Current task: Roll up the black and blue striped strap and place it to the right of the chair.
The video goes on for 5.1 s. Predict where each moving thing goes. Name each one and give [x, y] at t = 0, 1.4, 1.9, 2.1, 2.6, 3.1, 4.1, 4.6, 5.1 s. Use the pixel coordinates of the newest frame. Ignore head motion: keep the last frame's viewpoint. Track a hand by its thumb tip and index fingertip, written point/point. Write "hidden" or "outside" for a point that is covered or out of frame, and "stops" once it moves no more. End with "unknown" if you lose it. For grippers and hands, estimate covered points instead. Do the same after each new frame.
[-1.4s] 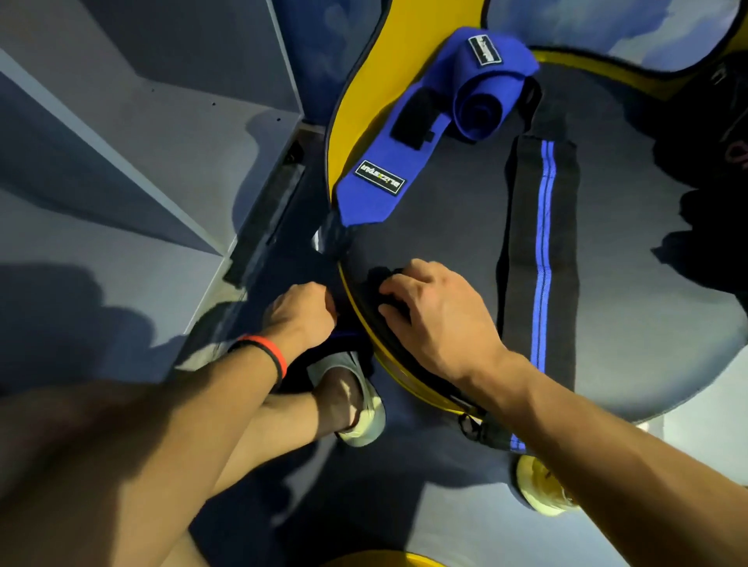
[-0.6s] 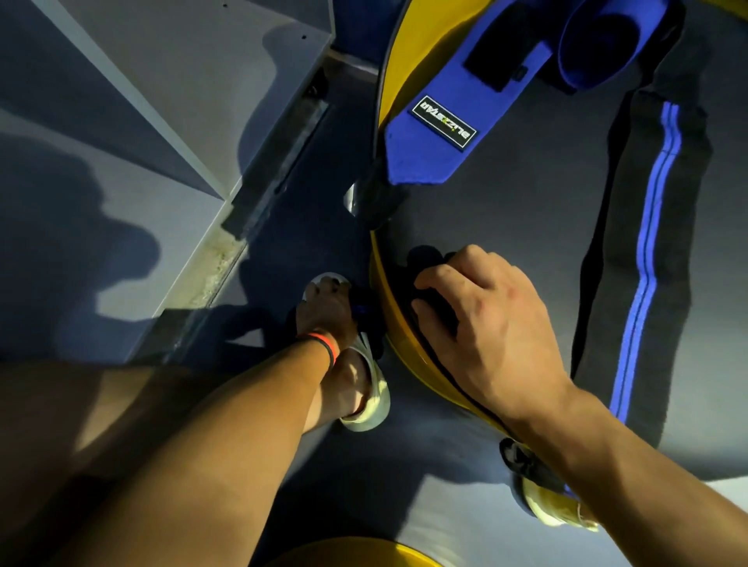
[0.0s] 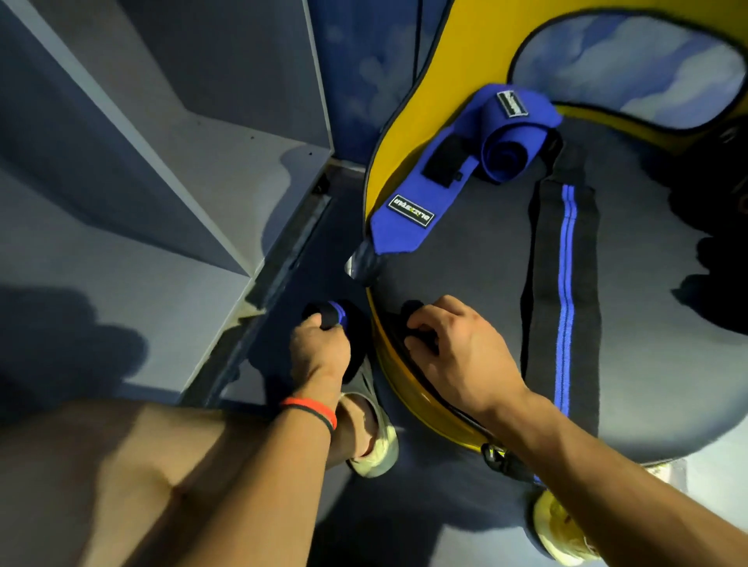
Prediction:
black strap with blue stripes: [335, 318] [599, 289] [643, 280] [650, 252] [667, 250] [643, 252] [596, 288] [623, 278] [647, 347]
flat blue wrist wrap with label and black velcro: [423, 196] [423, 196] [423, 196] [423, 196] [479, 216] [461, 207] [512, 194] stops
left hand: [336, 330]/[335, 316] [590, 225]/[597, 188] [624, 288]/[646, 235] [662, 212]/[634, 178] [571, 265]/[577, 257] [513, 295]/[529, 238] [553, 267]/[535, 279] [605, 252]/[606, 200] [666, 316]/[673, 318]
right hand: [409, 335]/[408, 321] [626, 263]/[623, 262] [630, 224]/[619, 220] [678, 221]/[655, 212] [710, 212]/[683, 194] [706, 210]/[688, 211] [636, 278]/[646, 276] [703, 246]/[681, 287] [669, 243]/[657, 253]

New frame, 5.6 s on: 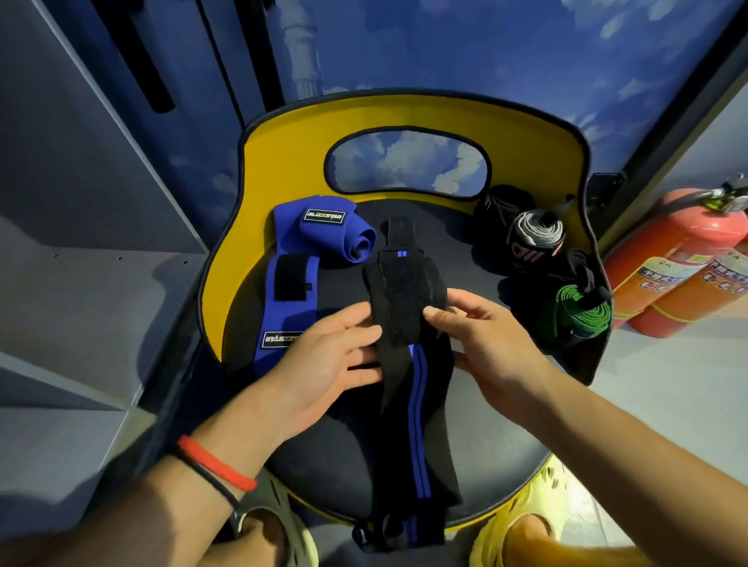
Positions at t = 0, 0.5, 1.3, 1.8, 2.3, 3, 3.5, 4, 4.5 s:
black strap with blue stripes: [417, 374] [405, 378] [387, 394] [413, 402] [391, 416] [440, 394] [425, 420] [420, 390] [443, 392]
black strap with blue stripes: [400, 240] [400, 240] [400, 240] [400, 240] [400, 240] [400, 240] [400, 240] [400, 240] [403, 345]
left hand: [374, 331]/[404, 310] [392, 348]/[410, 314] [397, 346]/[383, 300] [388, 339]/[387, 308] [366, 338]/[365, 325] [414, 479]/[421, 451] [429, 343]/[413, 296] [409, 296]/[417, 287] [391, 265]/[384, 256]
right hand: [426, 312]/[415, 297] [417, 331]/[435, 335] [411, 323]/[380, 335] [427, 332]/[434, 297] [412, 380]/[372, 339] [497, 254]/[496, 279] [440, 282]/[432, 289] [437, 309]/[434, 315] [439, 308]/[432, 309]

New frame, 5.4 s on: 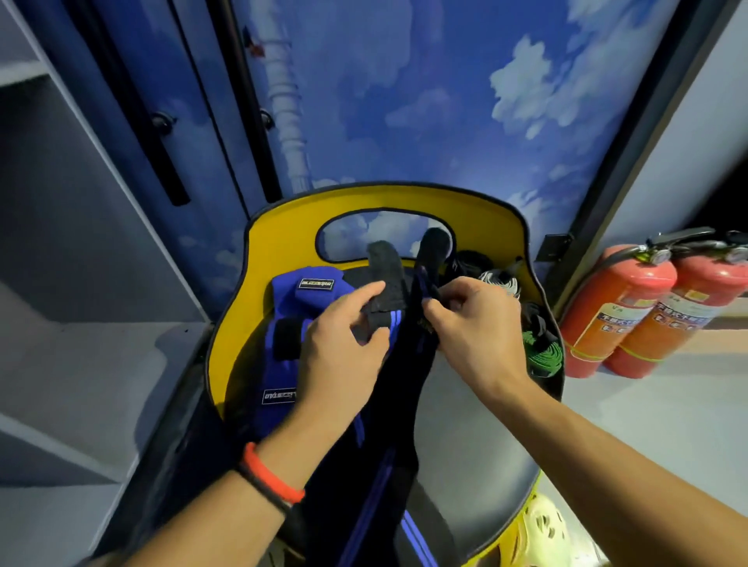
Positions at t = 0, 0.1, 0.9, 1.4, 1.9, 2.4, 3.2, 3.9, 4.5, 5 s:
black strap with blue stripes: [403, 403] [402, 408] [386, 387] [387, 392] [390, 396] [391, 395] [390, 387] [404, 382] [397, 399] [387, 400]
black strap with blue stripes: [383, 310] [386, 294] [373, 360] [370, 369] [373, 374] [374, 410] [407, 489] [400, 435] [420, 465] [418, 473]
left hand: [384, 331]/[382, 278] [394, 328]/[388, 285] [376, 300]/[384, 271] [388, 295]/[391, 276] [392, 302]/[387, 279] [401, 295]/[406, 304] [393, 287]/[392, 298] [397, 288]/[400, 297] [391, 286]/[389, 292] [376, 305]/[375, 307]
right hand: [428, 297]/[432, 304] [420, 304]/[427, 309] [403, 288]/[406, 277] [415, 273]/[413, 274] [413, 276]/[413, 286] [433, 266]/[432, 266] [411, 292]/[403, 270] [410, 307]/[401, 308] [402, 360]/[410, 373] [412, 377]/[421, 367]

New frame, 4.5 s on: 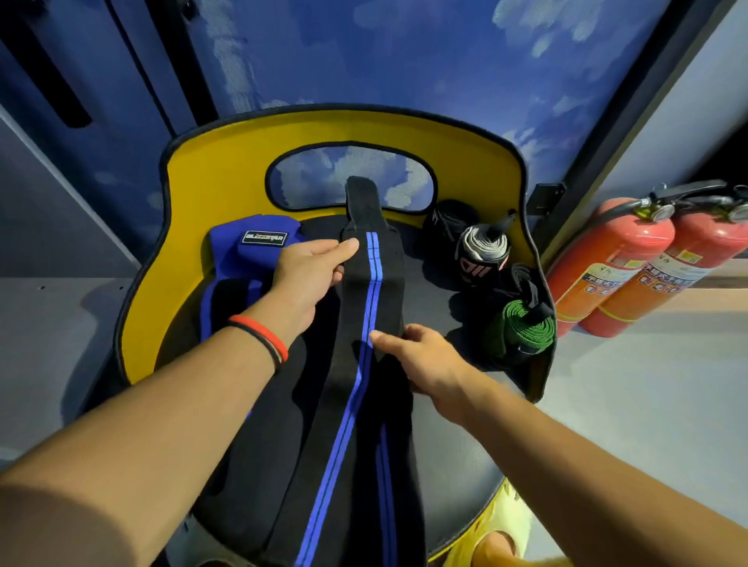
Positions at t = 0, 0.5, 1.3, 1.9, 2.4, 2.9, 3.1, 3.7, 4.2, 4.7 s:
black strap with blue stripes: [360, 380] [350, 376] [352, 404] [369, 403] [366, 376] [364, 358] [363, 358] [360, 359] [358, 353] [358, 348]
black strap with blue stripes: [385, 462] [383, 459] [388, 504] [344, 509] [339, 471] [336, 460] hidden hidden hidden hidden
left hand: [356, 243]/[353, 251] [340, 265]/[338, 266] [339, 390]/[334, 351] [345, 426]/[360, 357] [337, 393]/[350, 338] [348, 390]/[358, 353] [343, 424]/[345, 373] [330, 468]/[350, 423] [354, 504]/[351, 485] [355, 466]/[356, 458]
right hand: [367, 335]/[377, 348] [380, 350]/[391, 338] [398, 413]/[399, 414] [393, 409]/[401, 408] [389, 377]/[393, 355] [380, 403]/[383, 381] [388, 448]/[393, 414] [384, 487]/[377, 473] [379, 475]/[382, 466] [389, 474]/[382, 466]

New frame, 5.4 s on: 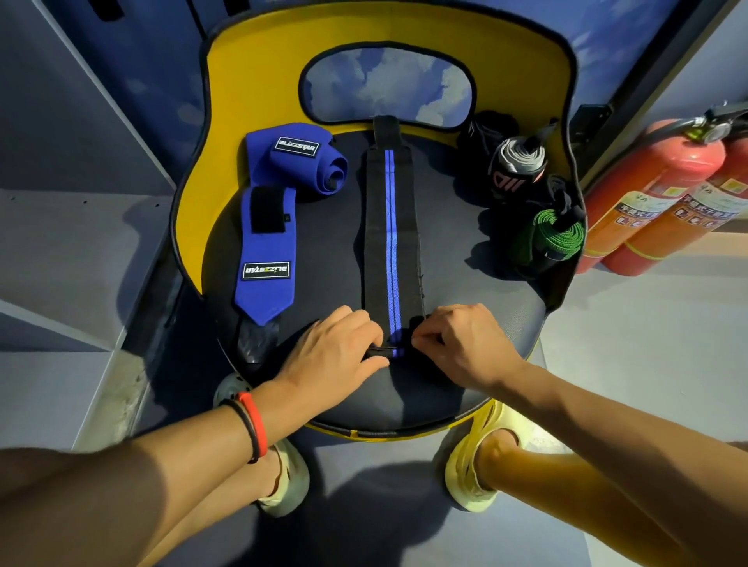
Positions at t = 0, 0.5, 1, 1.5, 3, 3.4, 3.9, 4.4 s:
black strap with blue stripes: [393, 248] [393, 244] [389, 256] [388, 253] [389, 269] [393, 276] stops
left hand: [389, 363]/[372, 347] [384, 322]/[366, 319] [384, 339]/[366, 341] [385, 348]/[371, 339] [384, 336]/[370, 344] [383, 329]/[365, 336] [382, 335]/[366, 329] [393, 320]/[362, 315]
right hand: [416, 334]/[414, 344] [416, 338]/[417, 329] [414, 365]/[420, 352] [412, 341]/[412, 335] [417, 337]/[427, 329] [414, 331]/[429, 333] [416, 333]/[420, 337] [423, 373]/[410, 340]

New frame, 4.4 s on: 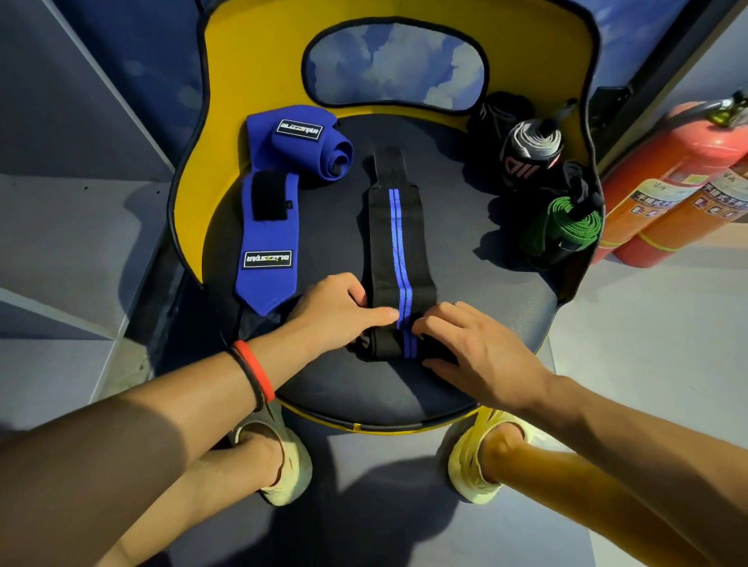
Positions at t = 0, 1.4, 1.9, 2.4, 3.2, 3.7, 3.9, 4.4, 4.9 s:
black strap with blue stripes: [401, 269] [413, 270] [417, 271] [420, 292] [424, 288] [424, 290] [424, 287] [422, 284] [420, 310]
left hand: [399, 312]/[366, 306] [404, 340]/[399, 307] [402, 321]/[400, 298] [400, 308]/[381, 316] [419, 333]/[400, 296] [417, 341]/[400, 299] [415, 321]/[399, 291] [408, 284]/[393, 292] [426, 312]/[370, 330]
right hand: [429, 366]/[415, 332] [428, 306]/[446, 301] [422, 345]/[436, 315] [429, 347]/[440, 348] [429, 325]/[439, 321] [428, 322]/[439, 316] [428, 305]/[459, 297] [433, 331]/[440, 297] [433, 320]/[453, 329]

